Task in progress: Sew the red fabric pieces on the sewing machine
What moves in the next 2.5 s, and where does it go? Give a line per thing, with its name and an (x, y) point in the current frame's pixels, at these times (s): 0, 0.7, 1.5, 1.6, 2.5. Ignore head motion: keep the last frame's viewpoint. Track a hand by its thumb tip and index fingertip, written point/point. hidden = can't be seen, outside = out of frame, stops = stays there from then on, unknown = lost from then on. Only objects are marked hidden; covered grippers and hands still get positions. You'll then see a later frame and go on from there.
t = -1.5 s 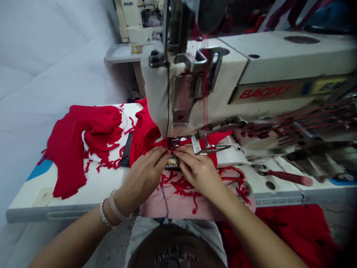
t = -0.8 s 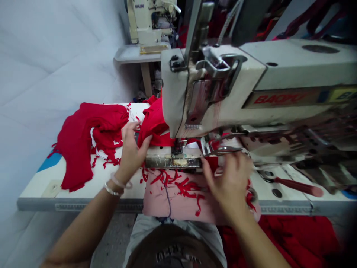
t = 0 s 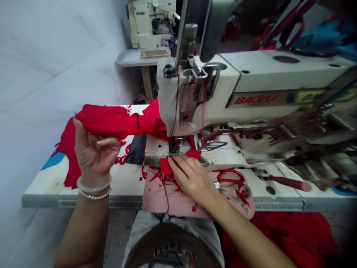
red fabric garment piece: (144, 124) (152, 133) (151, 134) (152, 134) (153, 132)
left hand: (79, 114)/(89, 119) (165, 167)/(174, 154) (168, 168)/(175, 156) (168, 167)/(176, 155) (167, 162)/(176, 153)
right hand: (179, 168)/(170, 161) (182, 167)/(179, 156) (183, 168)/(178, 157) (183, 167)/(177, 156) (181, 156)/(175, 151)

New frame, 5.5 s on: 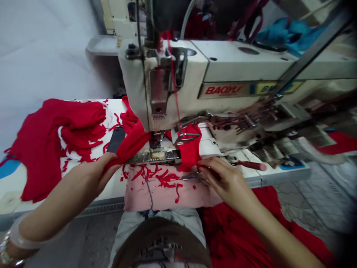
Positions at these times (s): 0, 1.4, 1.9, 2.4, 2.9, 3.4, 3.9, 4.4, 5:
red fabric garment piece: (136, 140) (114, 131) (134, 141) (130, 139) (132, 136) stops
right hand: (204, 172)/(197, 169) (120, 168)/(122, 170) (169, 158)/(171, 154) (226, 158)/(219, 154) (165, 163)/(158, 153) (164, 164)/(157, 154) (162, 157)/(155, 147) (161, 153)/(155, 146) (161, 158)/(154, 150)

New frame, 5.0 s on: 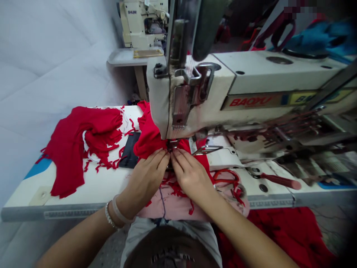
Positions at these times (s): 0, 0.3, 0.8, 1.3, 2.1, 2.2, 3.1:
red fabric garment piece: (149, 141) (146, 137) (143, 130) (147, 134) (148, 134) (147, 134) (145, 135)
left hand: (162, 165)/(169, 156) (145, 156)/(137, 150) (76, 132)/(81, 135) (161, 166)/(168, 155) (163, 170)/(169, 158) (164, 170)/(170, 157) (161, 167)/(169, 155)
right hand: (175, 165)/(168, 156) (201, 170)/(203, 169) (189, 167)/(188, 167) (183, 171)/(178, 161) (179, 172)/(171, 161) (178, 172)/(171, 161) (175, 167)/(169, 157)

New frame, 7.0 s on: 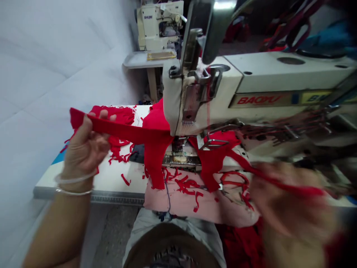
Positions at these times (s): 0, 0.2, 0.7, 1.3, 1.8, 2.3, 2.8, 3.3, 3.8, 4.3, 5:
red fabric garment piece: (156, 136) (155, 131) (156, 135) (155, 135) (154, 136) (156, 136) (154, 132) (154, 126) (157, 132) stops
left hand: (97, 117)/(115, 113) (166, 147)/(173, 146) (170, 165)/(177, 154) (170, 165)/(178, 153) (169, 162)/(177, 153) (171, 160)/(178, 155) (147, 152)/(145, 161) (104, 133)/(108, 132) (171, 161)/(177, 153) stops

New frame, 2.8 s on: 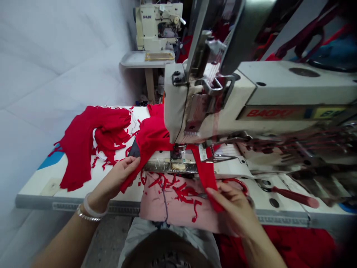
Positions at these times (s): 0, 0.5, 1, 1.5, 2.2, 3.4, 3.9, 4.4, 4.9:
red fabric garment piece: (152, 136) (152, 130) (154, 136) (153, 137) (152, 137) (161, 123) hidden hidden hidden
red fabric garment piece: hidden hidden hidden hidden hidden (94, 106) (117, 118) (152, 136) (156, 145)
left hand: (144, 159)/(141, 167) (97, 138)/(101, 137) (169, 170)/(175, 161) (168, 172)/(176, 160) (168, 170)/(176, 162) (93, 95)/(92, 97) unknown
right hand: (215, 185)/(214, 190) (179, 174)/(173, 166) (190, 172)/(184, 161) (184, 174)/(178, 162) (183, 167)/(178, 160) unknown

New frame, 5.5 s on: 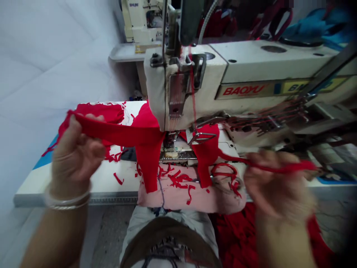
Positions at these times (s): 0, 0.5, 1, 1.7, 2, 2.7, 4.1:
red fabric garment piece: (148, 137) (146, 131) (145, 132) (144, 130) (144, 131) (146, 125) (144, 123)
left hand: (93, 125)/(113, 116) (159, 162)/(166, 151) (160, 164)/(168, 151) (159, 158)/(167, 148) (160, 159)/(168, 151) (142, 150)/(134, 149) (162, 161)/(169, 149)
right hand: (262, 167)/(241, 149) (180, 162)/(174, 153) (175, 162)/(171, 152) (174, 154)/(170, 146) (174, 155)/(169, 149) (204, 168)/(203, 166) (177, 161)/(171, 151)

